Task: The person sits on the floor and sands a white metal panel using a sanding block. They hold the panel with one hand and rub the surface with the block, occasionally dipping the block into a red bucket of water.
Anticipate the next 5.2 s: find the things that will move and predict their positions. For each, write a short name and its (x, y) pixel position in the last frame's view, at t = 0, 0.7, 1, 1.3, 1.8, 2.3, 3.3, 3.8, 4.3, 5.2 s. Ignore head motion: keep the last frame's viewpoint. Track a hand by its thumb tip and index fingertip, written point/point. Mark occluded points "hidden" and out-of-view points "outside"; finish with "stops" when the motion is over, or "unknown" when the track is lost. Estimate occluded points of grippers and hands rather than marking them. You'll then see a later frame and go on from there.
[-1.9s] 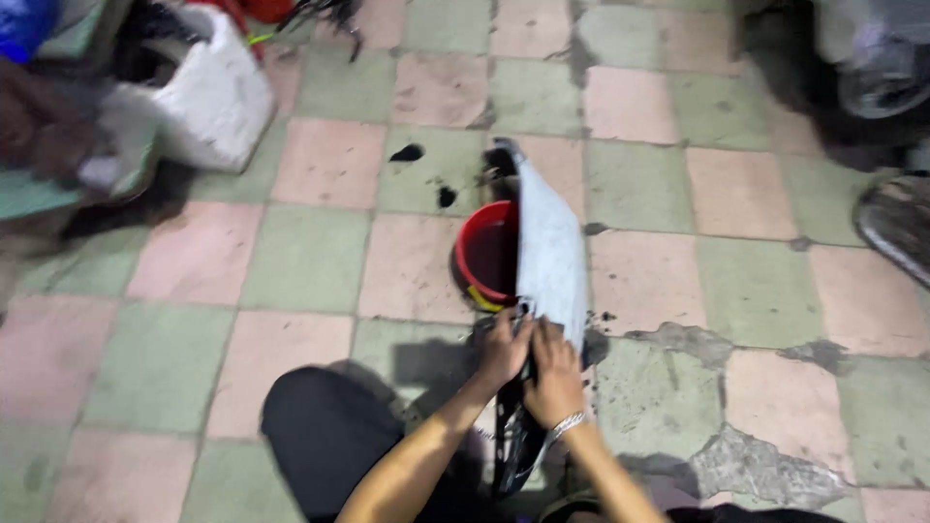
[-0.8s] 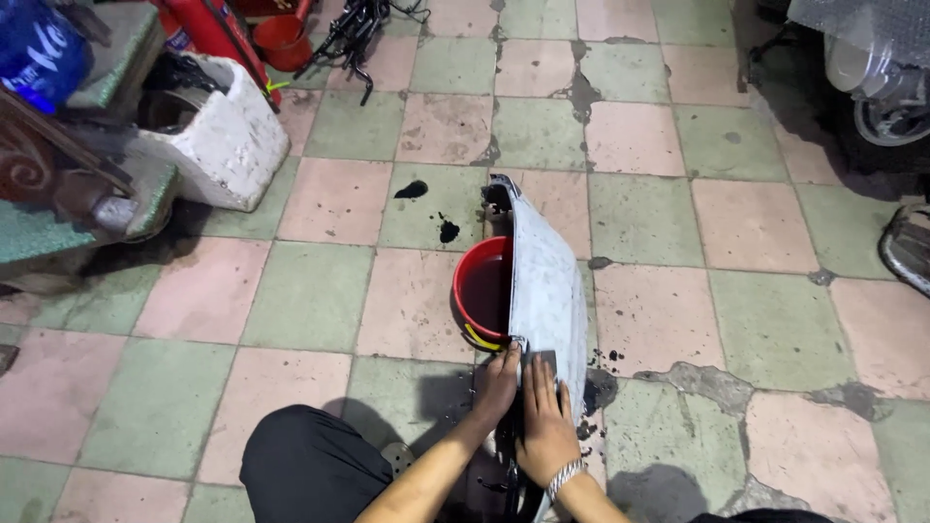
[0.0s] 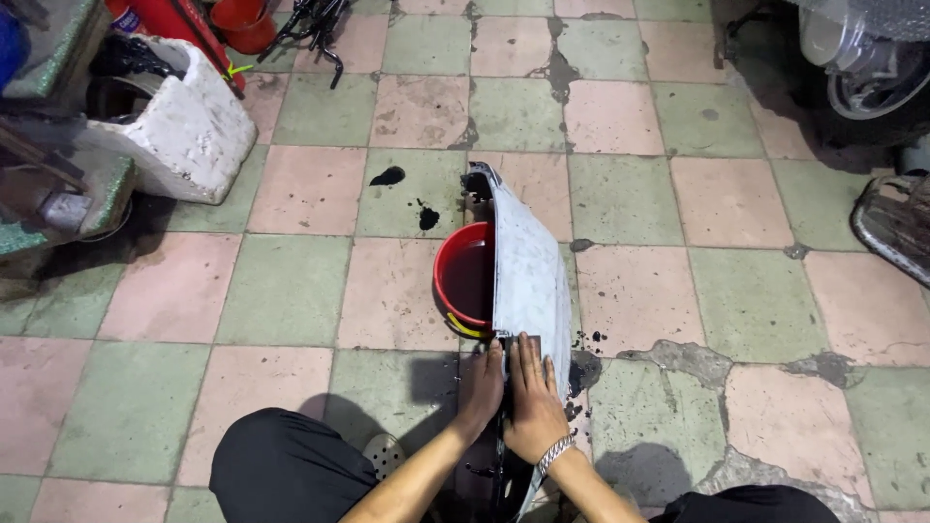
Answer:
dark sanding pad: (526, 349) (531, 352) (531, 354) (536, 366) (534, 379) (534, 367) (528, 370) (531, 350) (534, 349) (531, 375)
left hand: (495, 344)/(503, 374) (508, 358)/(516, 375) (509, 364)/(518, 374) (511, 359)/(519, 376) (514, 359)/(517, 390) (511, 359)/(519, 380) (509, 368)/(518, 372) (512, 363)/(518, 385) (505, 358)/(516, 379) (507, 359)/(517, 368)
right hand: (524, 413)/(515, 341) (542, 411)/(522, 352) (535, 407)/(524, 355) (544, 413)/(527, 358) (533, 423)/(524, 375) (545, 418)/(522, 367) (549, 424)/(517, 357) (545, 422)/(526, 358) (541, 421)/(525, 353) (534, 419)/(520, 364)

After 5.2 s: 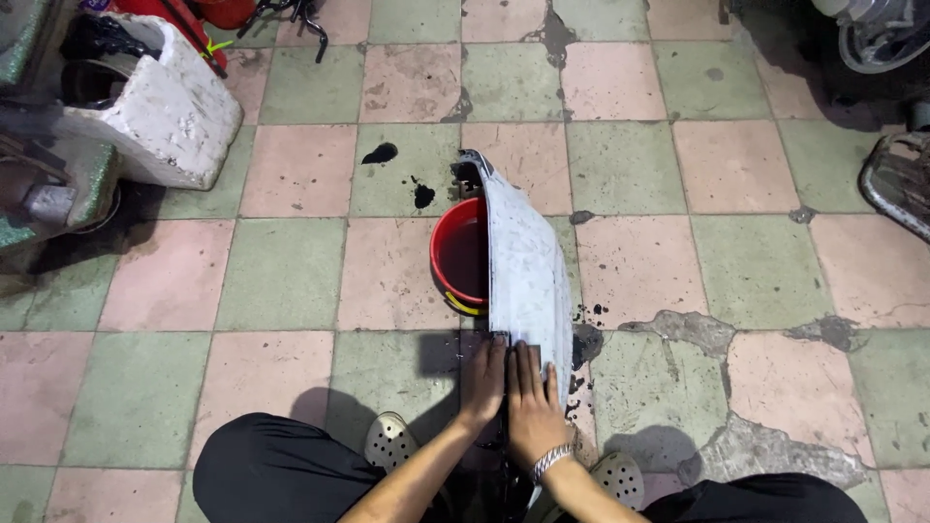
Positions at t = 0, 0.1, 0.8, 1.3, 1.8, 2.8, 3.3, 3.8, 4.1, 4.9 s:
dark sanding pad: (525, 359) (525, 340) (526, 353) (523, 335) (527, 348) (530, 342) (528, 354) (528, 333) stops

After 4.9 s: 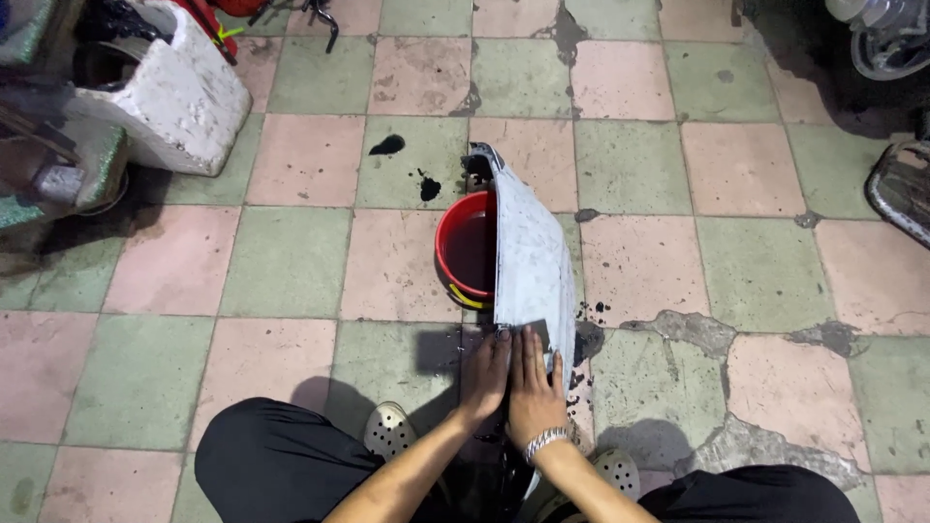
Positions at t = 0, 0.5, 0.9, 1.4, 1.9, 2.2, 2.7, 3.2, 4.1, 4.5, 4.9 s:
dark sanding pad: (530, 336) (532, 327) (533, 324) (526, 324) (519, 332) (519, 353) (525, 331) (523, 356) (526, 331) (522, 346) (525, 341)
right hand: (524, 397)/(517, 340) (523, 387)/(516, 332) (523, 391)/(517, 327) (521, 392)/(514, 327) (520, 407)/(509, 335) (514, 423)/(506, 354) (508, 391)/(513, 323) (512, 424)/(511, 350) (499, 419)/(509, 340) (506, 422)/(510, 347) (506, 427)/(514, 349)

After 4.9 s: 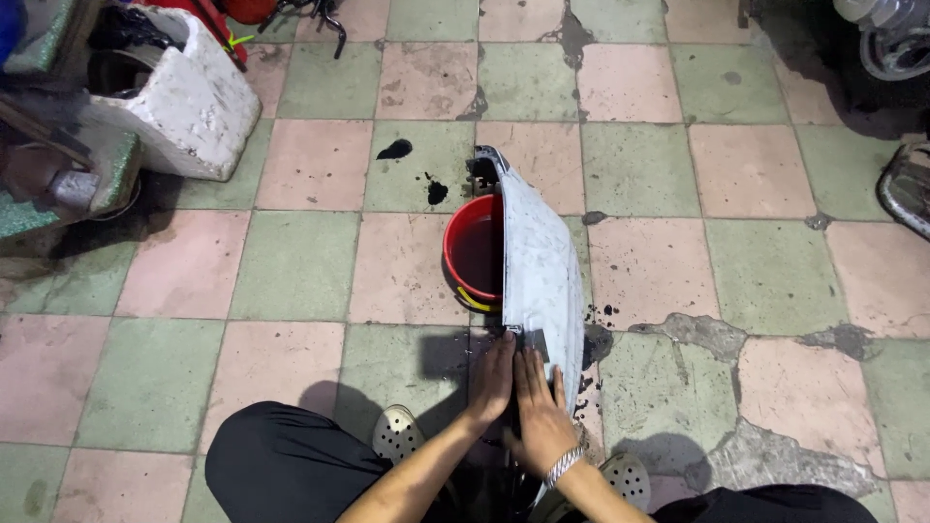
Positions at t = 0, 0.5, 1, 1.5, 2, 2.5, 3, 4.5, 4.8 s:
dark sanding pad: (532, 346) (527, 331) (530, 339) (532, 328) (536, 337) (533, 322) (535, 332) stops
left hand: (508, 338)/(520, 361) (507, 350)/(521, 345) (507, 342)/(528, 355) (509, 340)/(526, 352) (508, 342)/(524, 337) (506, 344)/(512, 336) (507, 339)/(510, 334) (505, 337)/(517, 351) (506, 337)/(517, 348)
right hand: (511, 433)/(521, 354) (517, 421)/(518, 345) (505, 426)/(517, 352) (509, 415)/(524, 340) (502, 430)/(527, 351) (496, 415)/(524, 333) (500, 424)/(519, 337) (535, 395)/(523, 340) (535, 396)/(522, 340)

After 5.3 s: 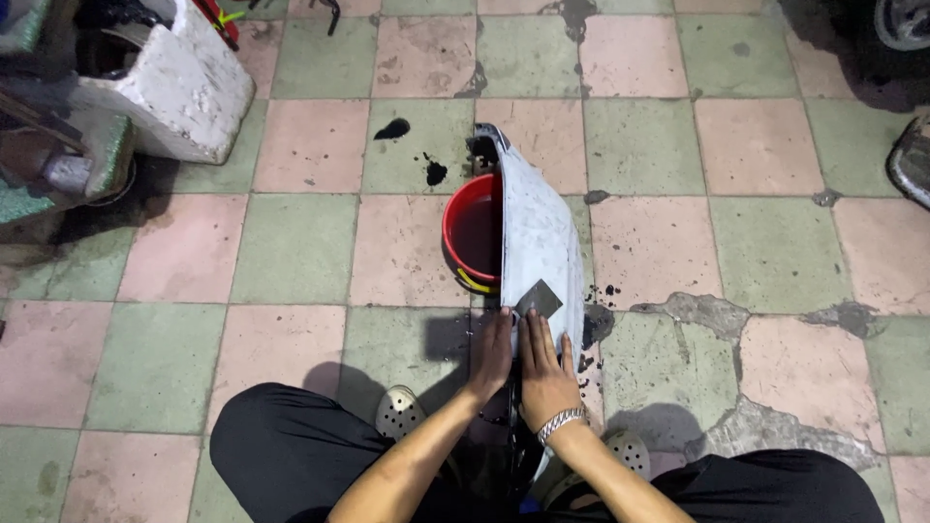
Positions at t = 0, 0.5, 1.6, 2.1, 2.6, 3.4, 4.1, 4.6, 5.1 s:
dark sanding pad: (539, 302) (534, 323) (543, 331) (549, 314) (545, 335) (547, 374) (538, 374) (557, 360) (544, 382)
left hand: (507, 312)/(522, 320) (505, 309)/(521, 314) (508, 320)/(514, 315) (506, 324)/(518, 328) (511, 322)/(518, 325) (502, 324)/(508, 324) (505, 323)/(502, 316) (502, 323)/(496, 316) (501, 321)/(495, 314)
right hand: (536, 380)/(522, 322) (539, 387)/(521, 321) (531, 385)/(525, 325) (535, 368)/(530, 317) (531, 379)/(531, 331) (524, 416)/(530, 365) (493, 429)/(526, 363) (489, 408)/(540, 362) (476, 439)/(526, 385)

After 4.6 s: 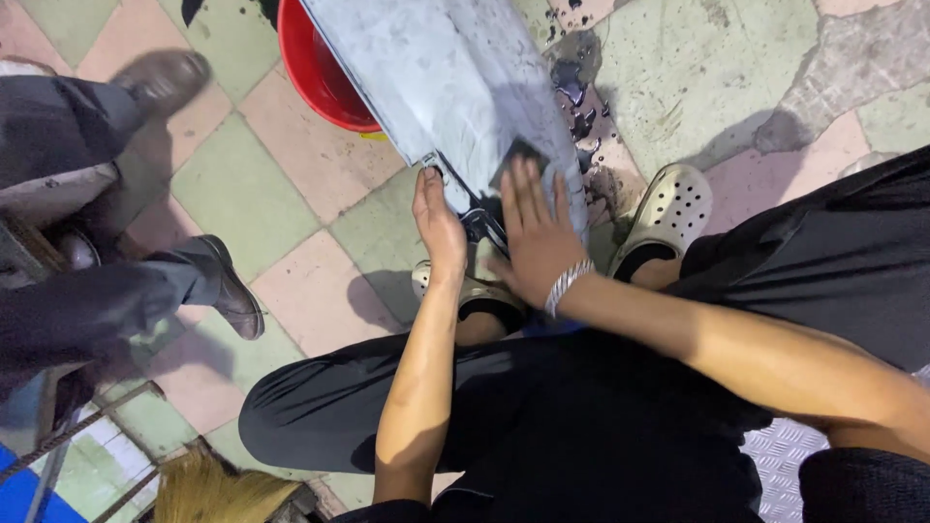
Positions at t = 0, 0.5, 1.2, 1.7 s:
dark sanding pad: (520, 166) (522, 199) (523, 206) (528, 184)
right hand: (480, 271)/(501, 184) (488, 304)/(502, 221) (495, 304)/(503, 226) (495, 285)/(510, 204)

